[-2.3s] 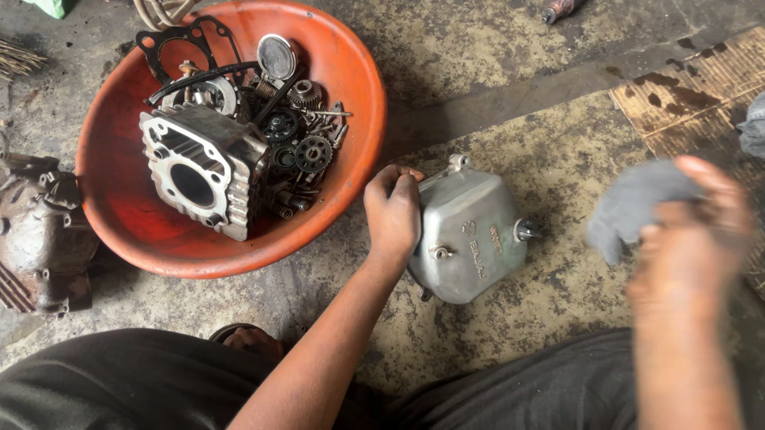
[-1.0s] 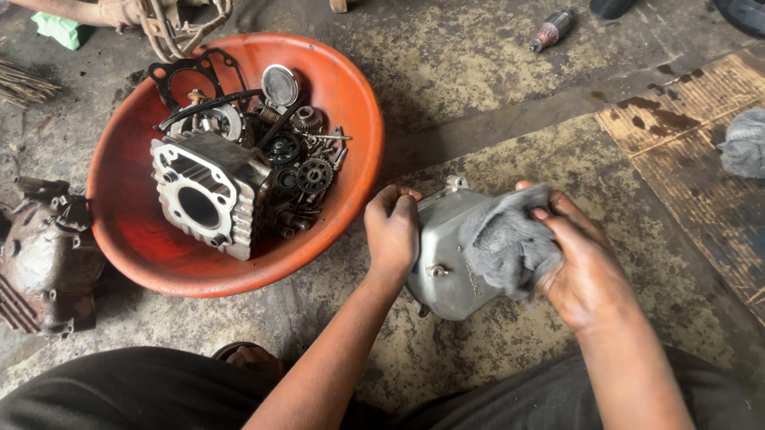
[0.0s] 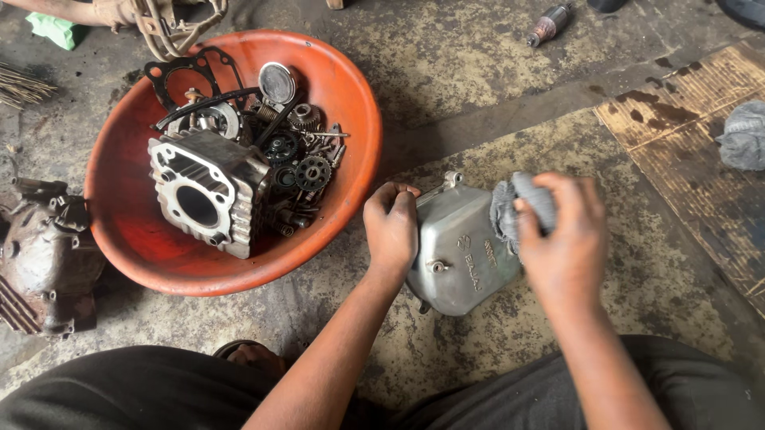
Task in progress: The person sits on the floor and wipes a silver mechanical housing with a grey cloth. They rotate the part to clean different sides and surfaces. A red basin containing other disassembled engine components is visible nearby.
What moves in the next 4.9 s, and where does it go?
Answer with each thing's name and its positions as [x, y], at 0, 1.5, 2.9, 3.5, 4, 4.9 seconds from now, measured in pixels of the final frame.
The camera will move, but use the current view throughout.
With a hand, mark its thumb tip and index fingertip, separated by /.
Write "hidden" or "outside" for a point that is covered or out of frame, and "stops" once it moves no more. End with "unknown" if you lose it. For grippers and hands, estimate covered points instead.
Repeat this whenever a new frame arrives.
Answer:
silver metal engine cover: [464, 250] [470, 250] [455, 261] [450, 262] [464, 248] [453, 250]
grey wiping cloth: [521, 208] [577, 194] [467, 222] [456, 221] [521, 206] [448, 235]
left hand: [405, 198]/[416, 199] [410, 197]/[414, 191] [419, 202]/[428, 188] [413, 200]/[422, 188] [412, 198]/[421, 184] [403, 191]/[405, 183]
right hand: [523, 206]/[542, 185] [563, 200]/[592, 172] [476, 243]/[469, 215] [471, 242]/[468, 215] [510, 211]/[520, 202] [469, 261]/[459, 229]

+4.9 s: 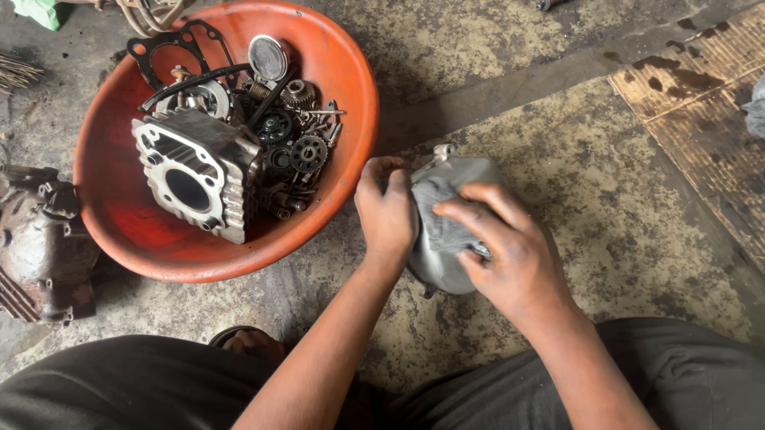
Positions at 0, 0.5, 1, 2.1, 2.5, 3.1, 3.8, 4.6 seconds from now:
silver metal engine cover: [452, 233] [445, 228] [447, 224] [464, 225] [464, 223] [456, 225] [457, 224] [472, 236]
grey wiping cloth: [445, 217] [472, 197] [494, 213] [546, 239] [509, 301] [522, 254] [509, 223] [493, 227]
left hand: [397, 173]/[399, 164] [390, 177]/[396, 172] [391, 174]/[397, 170] [397, 175]/[406, 170] [397, 171]/[406, 167] [390, 175]/[401, 173] [393, 177]/[404, 176] [438, 194]/[437, 159]
right hand: [468, 244]/[456, 210] [485, 221]/[483, 175] [481, 230]/[485, 202] [544, 228]/[557, 215] [497, 290]/[508, 261] [520, 273]/[524, 247] [501, 223]/[509, 193] [497, 258]/[491, 230]

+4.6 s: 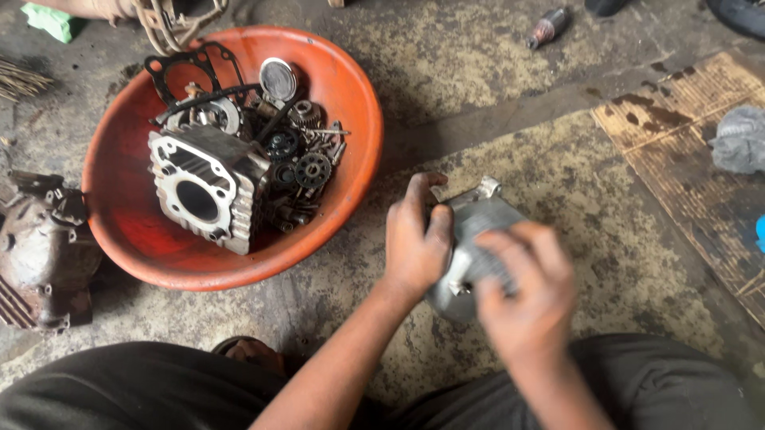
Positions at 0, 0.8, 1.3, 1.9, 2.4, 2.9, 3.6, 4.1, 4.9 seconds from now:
silver metal engine cover: [471, 248] [490, 255] [474, 257] [465, 239] [461, 221] [467, 197] [479, 192] stops
grey wiping cloth: [490, 241] [559, 264] [545, 243] [520, 282] [526, 250] [456, 243] [470, 226] [472, 225] [502, 249]
left hand: [440, 208]/[441, 176] [453, 219]/[460, 180] [437, 203]/[446, 170] [409, 186]/[419, 172] [400, 184]/[405, 182] [414, 182]/[418, 178] [436, 188]/[442, 178] [426, 183]/[437, 170] [425, 187]/[410, 186]
right hand: [493, 271]/[488, 243] [551, 243]/[551, 223] [541, 253]/[537, 215] [518, 274]/[521, 262] [525, 244]/[531, 234] [455, 270]/[458, 233] [481, 257]/[472, 222] [475, 251]/[474, 220] [497, 277]/[497, 232]

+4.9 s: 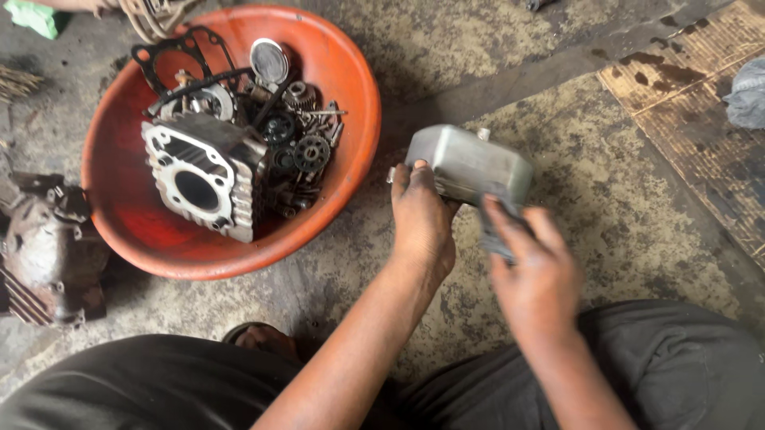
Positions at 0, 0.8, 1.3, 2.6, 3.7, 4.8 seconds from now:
silver metal engine cover: [469, 167] [463, 170] [464, 170] [477, 181] [475, 186] [485, 166]
grey wiping cloth: [498, 223] [514, 209] [475, 232] [549, 232] [566, 225] [599, 206]
left hand: [418, 166]/[403, 167] [406, 164]/[390, 159] [399, 163]/[389, 160] [417, 163]/[390, 155] [418, 157]/[398, 148] [480, 194]/[412, 107]
right hand: [495, 252]/[493, 206] [501, 228]/[507, 190] [474, 244]/[468, 205] [534, 244]/[538, 208] [553, 237]/[543, 203] [603, 210]/[603, 171]

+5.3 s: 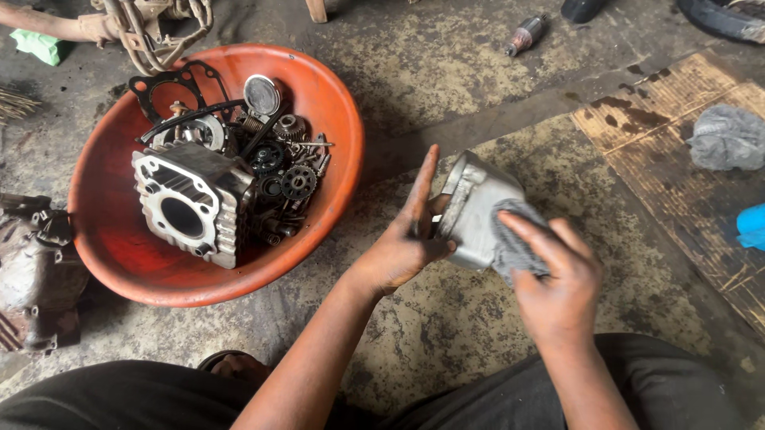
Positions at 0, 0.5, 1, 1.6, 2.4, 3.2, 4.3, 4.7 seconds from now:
silver metal engine cover: [480, 209] [512, 225] [504, 230] [509, 223] [506, 212] [504, 222] stops
grey wiping cloth: [519, 241] [518, 287] [560, 253] [524, 286] [488, 308] [488, 308] [486, 328] [589, 243]
left hand: [451, 255]/[434, 148] [478, 269]/[488, 161] [468, 249]/[505, 173] [479, 239]/[481, 169] [471, 244]/[474, 167] stops
right hand: [520, 254]/[510, 214] [524, 262]/[520, 245] [575, 235]/[567, 219] [508, 312]/[505, 291] [501, 266]/[508, 214] [619, 311]/[645, 308] [489, 339]/[503, 315] [614, 237]/[628, 256]

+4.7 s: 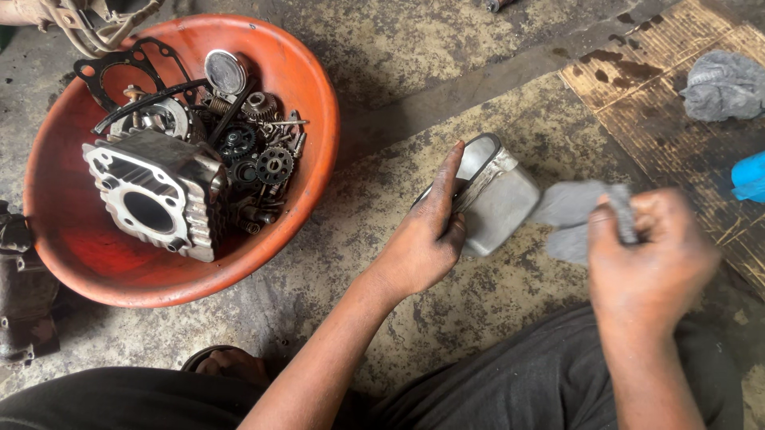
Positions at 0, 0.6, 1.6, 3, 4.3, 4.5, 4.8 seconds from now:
silver metal engine cover: [490, 197] [478, 175] [484, 187] [489, 173] [481, 184] stops
grey wiping cloth: [578, 217] [497, 215] [503, 235] [492, 247] [506, 238] [497, 215] [491, 252]
left hand: [453, 225]/[455, 144] [458, 223]/[454, 140] [457, 220]/[459, 141] [463, 208]/[448, 129] [457, 213]/[440, 130] stops
right hand: [604, 208]/[619, 228] [486, 232]/[501, 236] [513, 243]/[519, 250] [514, 247]/[506, 231] [525, 228]/[537, 235] [483, 245]/[499, 233] [513, 242]/[518, 246]

